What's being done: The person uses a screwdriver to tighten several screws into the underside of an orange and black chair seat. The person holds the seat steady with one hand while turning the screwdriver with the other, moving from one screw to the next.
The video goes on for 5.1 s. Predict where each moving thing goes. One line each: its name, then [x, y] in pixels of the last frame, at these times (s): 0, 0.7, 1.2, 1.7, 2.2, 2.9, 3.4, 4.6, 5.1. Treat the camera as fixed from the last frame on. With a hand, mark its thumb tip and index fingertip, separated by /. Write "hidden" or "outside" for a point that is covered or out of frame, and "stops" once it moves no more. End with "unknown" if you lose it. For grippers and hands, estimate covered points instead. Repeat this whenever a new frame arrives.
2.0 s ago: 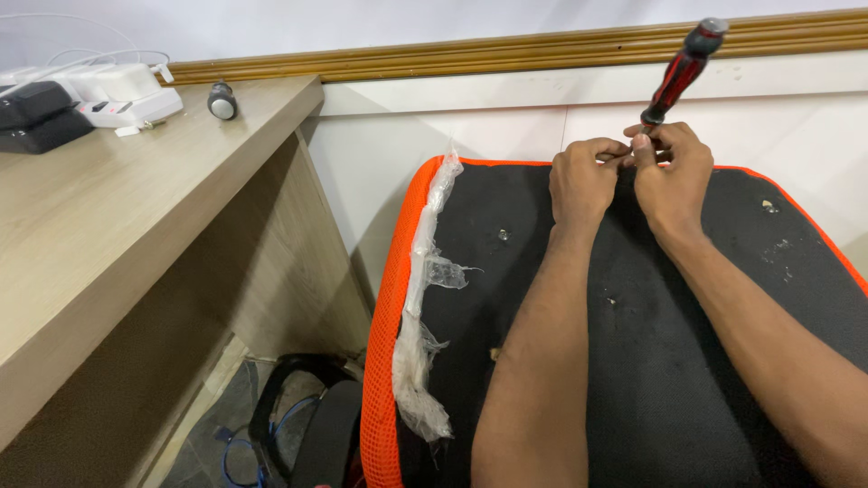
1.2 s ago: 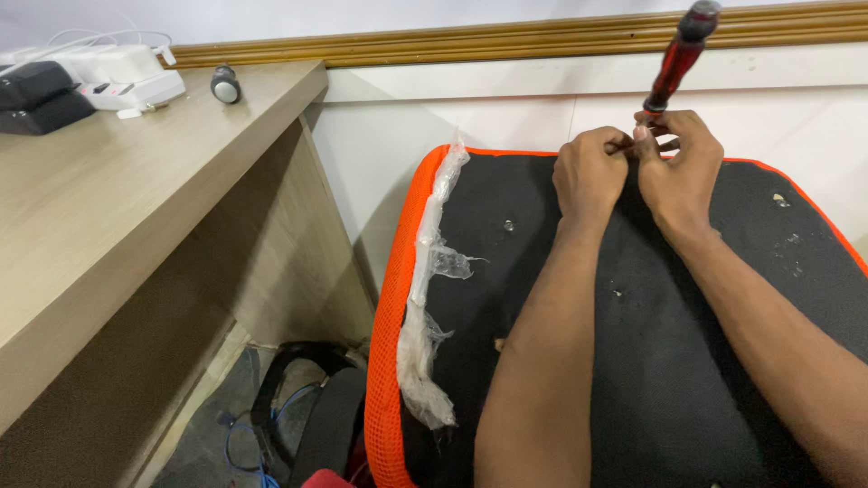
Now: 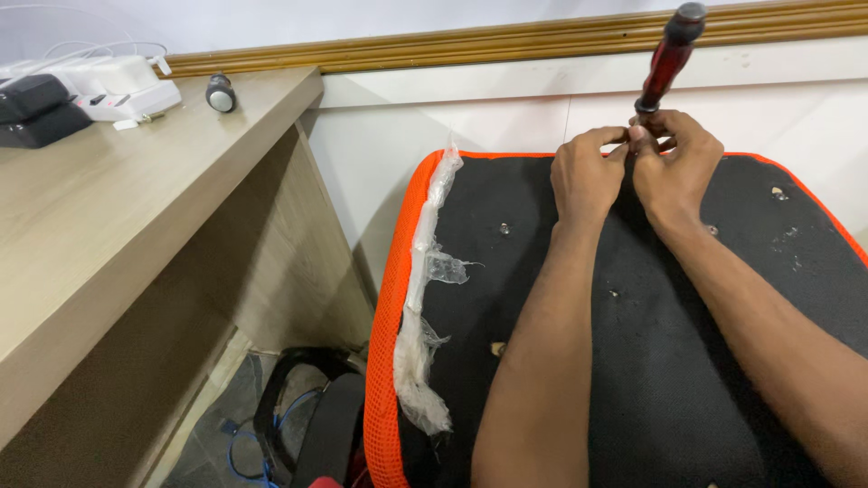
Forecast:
red and black screwdriver: [658, 84] [682, 87] [686, 87] [676, 81] [676, 82] [697, 77] [687, 81] [662, 78] [660, 75]
left hand: [630, 141]/[624, 134] [651, 142]/[650, 128] [651, 144]/[647, 133] [643, 143]/[640, 140] [635, 141]/[638, 135] [643, 137]/[638, 133] stops
right hand: [638, 127]/[641, 119] [654, 128]/[674, 121] [662, 129]/[665, 120] [653, 125]/[659, 120] [645, 126]/[650, 119] [658, 120]/[656, 114] [649, 119]/[659, 115] [641, 125]/[635, 116] [634, 124]/[641, 118]

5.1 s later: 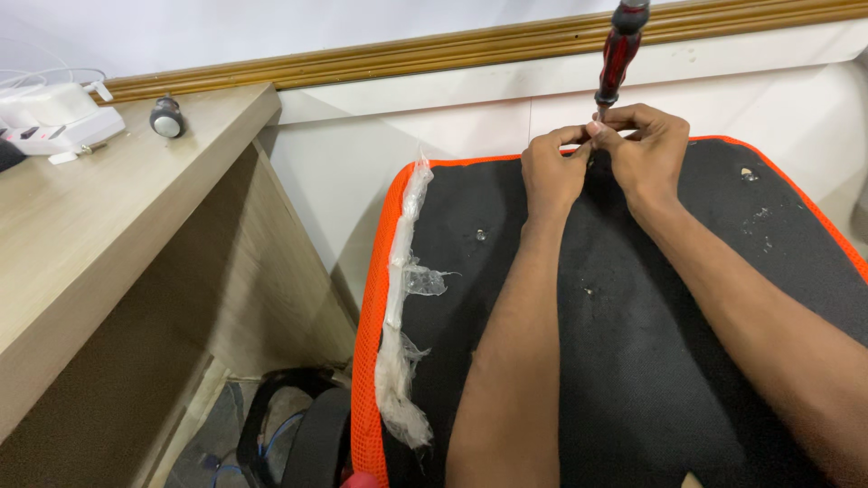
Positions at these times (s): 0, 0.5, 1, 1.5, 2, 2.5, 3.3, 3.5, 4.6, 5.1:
red and black screwdriver: [612, 77] [615, 73] [621, 72] [628, 80] [614, 81] [615, 83] [630, 78] [632, 81] [601, 88] [614, 80]
right hand: [592, 126]/[598, 120] [598, 122]/[595, 117] [599, 116]/[600, 110] [596, 124]/[601, 117] [597, 123]/[595, 115] [596, 126]/[604, 120] [609, 125]/[603, 115] [609, 123]/[610, 113] [591, 128]/[600, 120] [603, 121]/[597, 117]

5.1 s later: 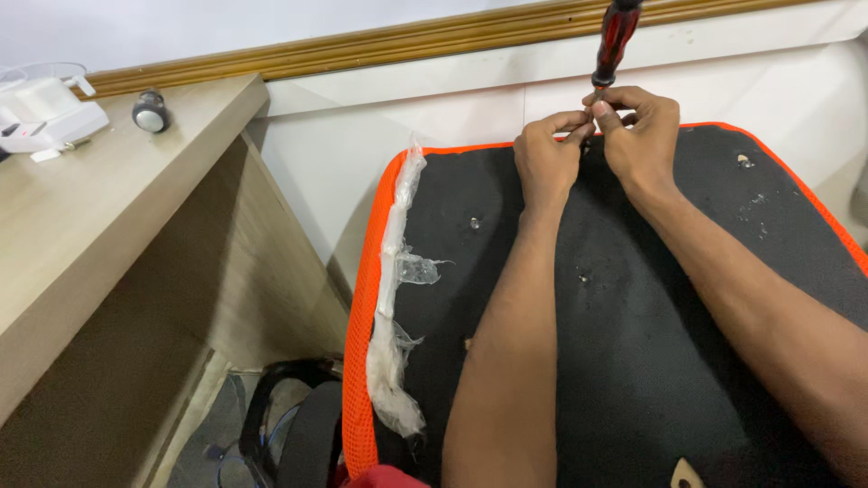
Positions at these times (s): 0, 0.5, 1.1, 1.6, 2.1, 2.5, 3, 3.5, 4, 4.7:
red and black screwdriver: [609, 60] [618, 65] [626, 69] [604, 66] [617, 57] [629, 59] [615, 53] [626, 59] [568, 78] [592, 77]
left hand: [589, 122]/[586, 114] [598, 130]/[588, 120] [584, 145]/[584, 129] [590, 122]/[585, 115] [598, 118]/[590, 119] [599, 119]/[594, 116] [598, 117]/[591, 110] [599, 116]/[594, 112] [588, 124]/[587, 129] [606, 138]/[597, 138]

